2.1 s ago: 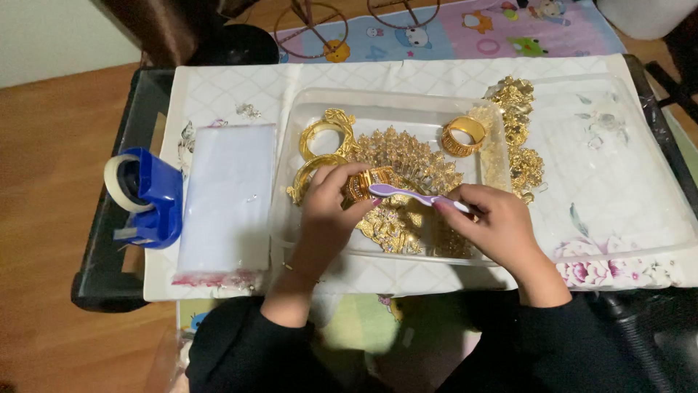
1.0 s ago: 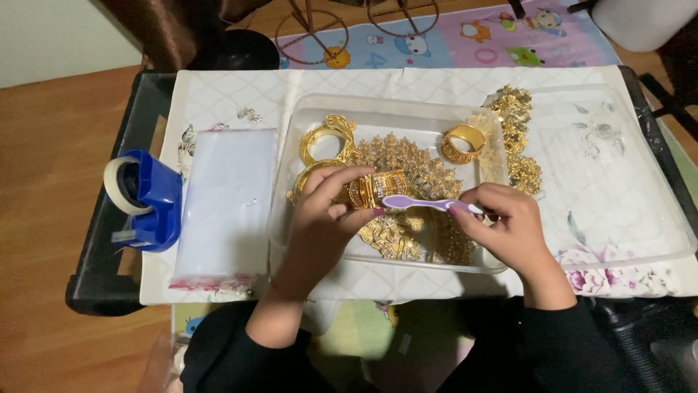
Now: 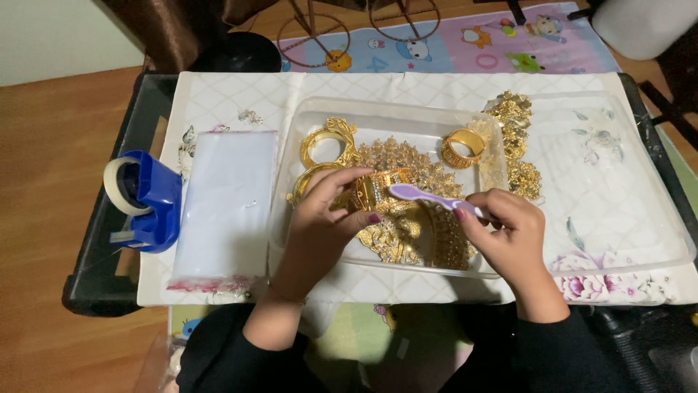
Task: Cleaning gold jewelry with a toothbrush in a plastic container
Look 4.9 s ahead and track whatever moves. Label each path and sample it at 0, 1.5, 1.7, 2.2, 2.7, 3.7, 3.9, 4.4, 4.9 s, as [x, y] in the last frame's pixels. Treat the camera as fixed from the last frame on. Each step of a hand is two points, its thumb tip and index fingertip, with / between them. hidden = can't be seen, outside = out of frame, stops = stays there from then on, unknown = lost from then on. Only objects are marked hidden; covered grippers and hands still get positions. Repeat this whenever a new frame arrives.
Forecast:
wide gold bangle with rhinestones: [382, 191] [380, 182] [379, 178] [381, 179] [384, 171] [391, 184] [391, 184] [386, 178] [377, 177]
purple and white toothbrush: [437, 199] [447, 188] [450, 184] [451, 183] [431, 193] [448, 181] [451, 178] [432, 199] [442, 182]
left hand: [389, 213]/[374, 168] [377, 207]/[361, 172] [379, 207]/[361, 170] [380, 209]/[360, 173] [369, 198]/[365, 193] [366, 200]/[371, 202] [361, 197]/[369, 203] [371, 215]/[390, 210] [356, 188]/[360, 191]
right hand: [456, 211]/[462, 207] [462, 201]/[466, 206] [468, 200]/[471, 203] [467, 199]/[468, 205] [446, 207]/[455, 211] [466, 200]/[468, 204] [468, 197]/[468, 203] [449, 212]/[456, 213] [460, 199]/[463, 201]

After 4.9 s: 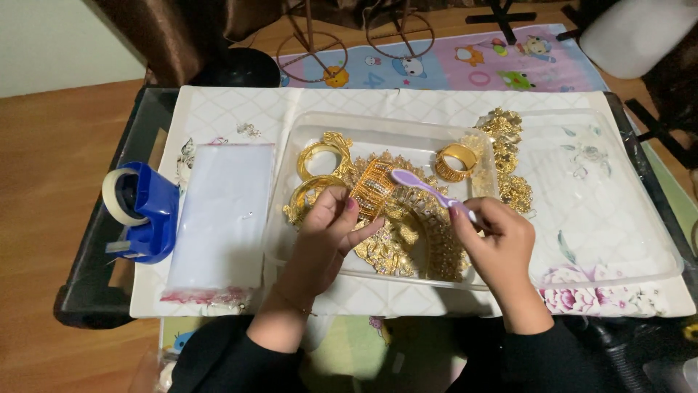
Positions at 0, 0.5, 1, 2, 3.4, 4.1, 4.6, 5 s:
wide gold bangle with rhinestones: [373, 189] [368, 194] [371, 201] stops
purple and white toothbrush: [436, 194] [431, 197] [431, 197] [415, 214] [425, 197] [418, 206] [422, 210] [421, 216]
left hand: [352, 199]/[356, 202] [352, 197]/[344, 206] [370, 211]/[350, 190] [377, 211]/[351, 176] [371, 209]/[349, 174] [376, 211]/[351, 173] [370, 205]/[352, 176] [369, 230]/[372, 207]
right hand: [454, 211]/[457, 213] [446, 216]/[447, 220] [445, 214]/[446, 217] [433, 226]/[436, 228] [440, 215]/[443, 218] [433, 220]/[437, 224] [438, 222]/[439, 225] [440, 224]/[441, 226]

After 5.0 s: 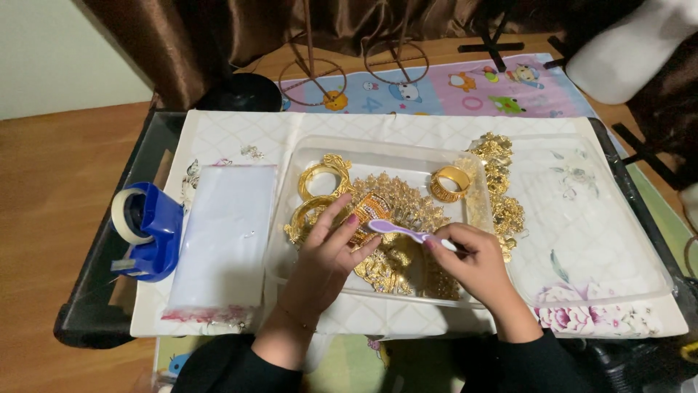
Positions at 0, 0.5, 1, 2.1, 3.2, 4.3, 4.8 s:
purple and white toothbrush: [416, 235] [418, 231] [420, 229] [426, 217] [427, 216] [413, 234] [424, 220]
left hand: [365, 248]/[368, 226] [363, 258]/[381, 240] [356, 249]/[371, 231] [388, 254]/[359, 210] [362, 232]/[360, 235] [346, 225]/[344, 226] [353, 236]/[360, 229]

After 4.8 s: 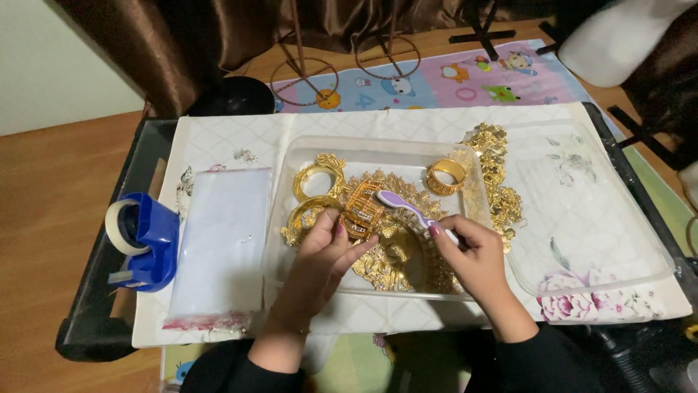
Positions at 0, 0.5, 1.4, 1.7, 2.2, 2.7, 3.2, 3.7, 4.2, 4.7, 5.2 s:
wide gold bangle with rhinestones: [362, 210] [361, 218] [365, 220] [365, 223] [363, 223] [354, 218] [356, 225] [359, 223] [365, 216] [368, 221] [367, 226]
purple and white toothbrush: [419, 215] [405, 232] [418, 211] [418, 217] [418, 211] [415, 214] [406, 228] [403, 229] [415, 229] [416, 227] [409, 224]
left hand: [347, 236]/[355, 227] [358, 231]/[351, 230] [366, 234]/[350, 202] [365, 234]/[351, 198] [350, 235]/[348, 200] [360, 247]/[354, 220] [366, 259]/[376, 239] [349, 228]/[351, 229] [355, 238]/[344, 242] [367, 237]/[359, 243] [356, 235]/[354, 231]
right hand: [437, 230]/[434, 234] [424, 241]/[428, 241] [435, 232]/[436, 235] [435, 233]/[435, 238] [438, 228]/[436, 236] [431, 234]/[432, 239] [423, 243]/[427, 243] [423, 242]/[426, 243] [434, 239]/[435, 240] [438, 234]/[438, 237] [430, 235]/[433, 238]

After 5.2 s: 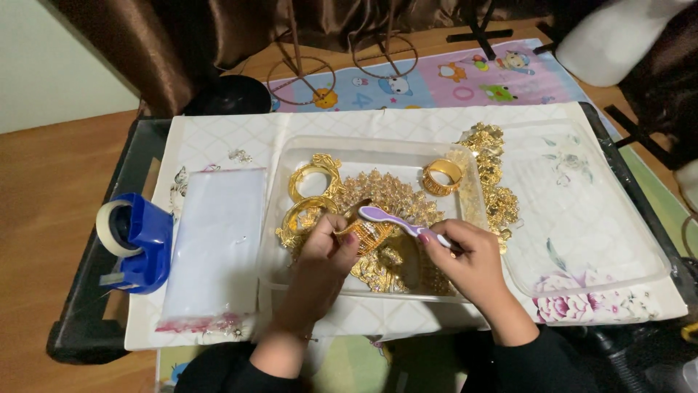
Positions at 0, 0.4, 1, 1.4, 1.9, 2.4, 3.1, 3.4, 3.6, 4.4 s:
wide gold bangle with rhinestones: [363, 227] [357, 221] [350, 222] [355, 222] [352, 231] [357, 227] [353, 225] [352, 220] [349, 220] [348, 226]
purple and white toothbrush: [406, 225] [412, 211] [406, 228] [401, 235] [406, 231] [407, 228] [414, 222] [405, 229] [412, 217] [407, 215]
left hand: [353, 236]/[350, 232] [351, 232]/[339, 235] [353, 247]/[359, 229] [355, 256]/[371, 241] [366, 260]/[356, 231] [362, 246]/[339, 242] [355, 248]/[347, 213] [360, 254]/[352, 231] [359, 251]/[365, 235] [351, 245]/[374, 236]

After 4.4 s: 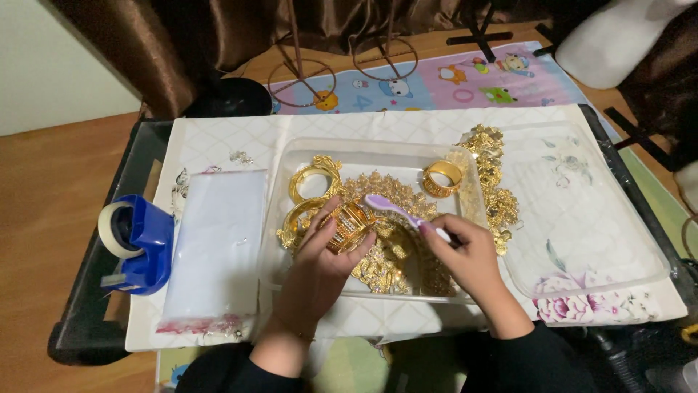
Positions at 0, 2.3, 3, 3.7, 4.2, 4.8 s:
purple and white toothbrush: [408, 216] [413, 228] [419, 218] [410, 231] [417, 215] [412, 228]
left hand: [352, 246]/[375, 237] [364, 252]/[342, 230] [354, 257]/[384, 248] [361, 240]/[333, 196] [352, 239]/[330, 199] [348, 244]/[326, 200]

